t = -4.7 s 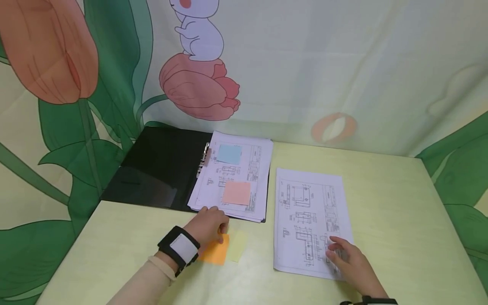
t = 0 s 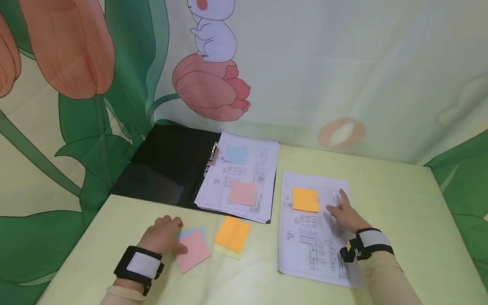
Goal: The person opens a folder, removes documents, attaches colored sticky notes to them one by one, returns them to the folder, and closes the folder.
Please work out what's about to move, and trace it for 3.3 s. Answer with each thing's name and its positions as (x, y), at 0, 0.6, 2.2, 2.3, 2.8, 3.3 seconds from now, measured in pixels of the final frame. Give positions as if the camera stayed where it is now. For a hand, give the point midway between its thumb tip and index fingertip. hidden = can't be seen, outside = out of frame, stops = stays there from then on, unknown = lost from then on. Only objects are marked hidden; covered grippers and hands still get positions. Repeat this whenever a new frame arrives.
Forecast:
blue sticky note pad: (192, 233) (190, 223) (254, 250) (232, 245) (213, 240) (197, 235)
single blue sticky note: hidden hidden (283, 234) (302, 233) (299, 249) (297, 264)
left hand: (186, 230) (184, 214) (241, 220) (228, 218) unknown
right hand: (319, 193) (319, 209) (289, 232) (308, 229) unknown

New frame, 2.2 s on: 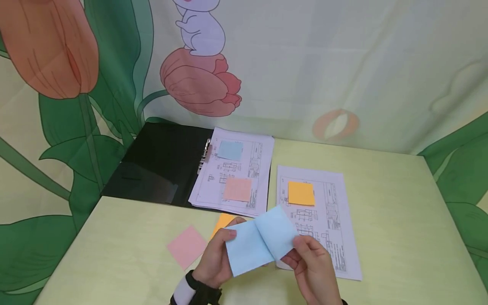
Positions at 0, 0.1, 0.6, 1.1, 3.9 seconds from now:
blue sticky note pad: (249, 248) (226, 244) (208, 239) (191, 235) (191, 235)
single orange sticky note: (301, 193) (301, 193) (301, 193) (301, 193) (312, 180)
single blue sticky note: (278, 231) (297, 229) (295, 245) (294, 259) (314, 207)
technical drawing sheet: (315, 220) (315, 220) (315, 220) (315, 220) (326, 207)
left hand: (235, 219) (222, 217) unknown
right hand: (284, 229) (303, 225) unknown

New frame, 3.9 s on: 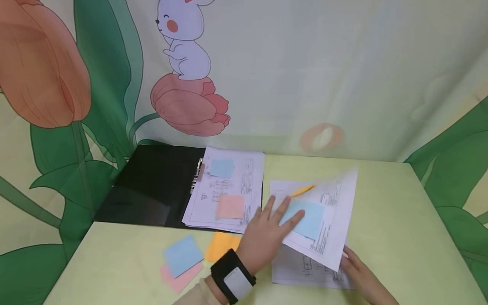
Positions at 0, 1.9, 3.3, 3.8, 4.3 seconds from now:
blue sticky note pad: (183, 256) (250, 271) (240, 281) (183, 270) (183, 270)
single orange sticky note: (302, 191) (221, 167) stops
single blue sticky note: (304, 219) (228, 205) stops
technical drawing sheet: (316, 218) (224, 188) stops
single blue sticky note: hidden hidden (285, 278) (277, 272) (297, 211)
left hand: (277, 214) (241, 255) (234, 239) unknown
right hand: (322, 235) (241, 268) (286, 253) (281, 254) (296, 207)

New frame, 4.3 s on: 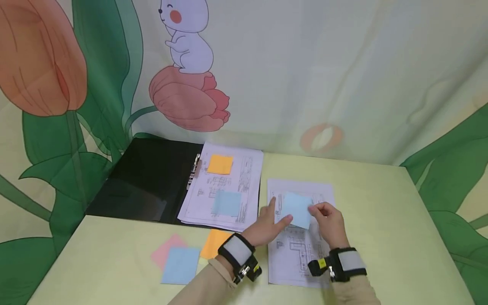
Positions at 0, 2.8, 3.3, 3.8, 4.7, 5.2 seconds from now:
pink sticky note pad: (168, 251) (176, 229) (247, 251) (258, 278) (260, 263) (259, 266)

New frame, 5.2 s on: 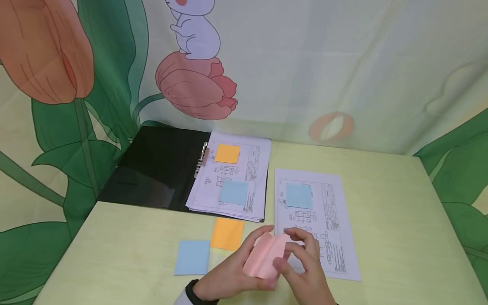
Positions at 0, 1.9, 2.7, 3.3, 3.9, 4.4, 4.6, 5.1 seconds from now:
pink sticky note pad: (265, 258) (186, 237) stops
single blue sticky note: (299, 196) (299, 196) (299, 196) (299, 196) (299, 196) (298, 190) (277, 141) (237, 158)
single pink sticky note: hidden (322, 238) (320, 239) (320, 245) (323, 240) (317, 209) (286, 181) (239, 191)
technical drawing sheet: (314, 222) (314, 222) (314, 222) (314, 222) (316, 220) (313, 204) (287, 163) (242, 176)
left hand: (265, 239) (290, 238) (290, 240) (294, 240) (297, 235) (293, 204) (264, 182) (225, 190)
right hand: (267, 242) (310, 236) (307, 237) (301, 239) (342, 239) (330, 223) (318, 237) (318, 239)

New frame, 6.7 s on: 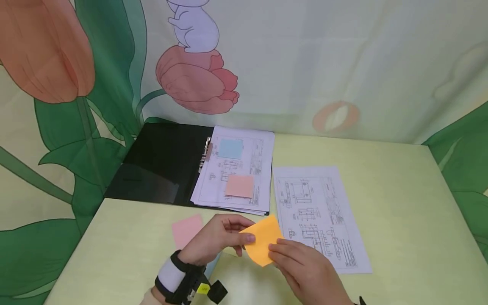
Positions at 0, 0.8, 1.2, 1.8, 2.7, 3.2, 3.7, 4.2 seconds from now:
orange sticky note pad: (262, 241) (261, 257) (227, 240) stops
blue sticky note pad: (211, 264) (211, 264) (211, 264) (211, 264) (211, 264) (211, 264) (211, 264) (199, 267)
single orange sticky note: hidden (300, 234) (300, 230) (310, 195) (301, 195) stops
right hand: (262, 247) (303, 232) (296, 236) (301, 185) (294, 183) (328, 186) (342, 229) (327, 250)

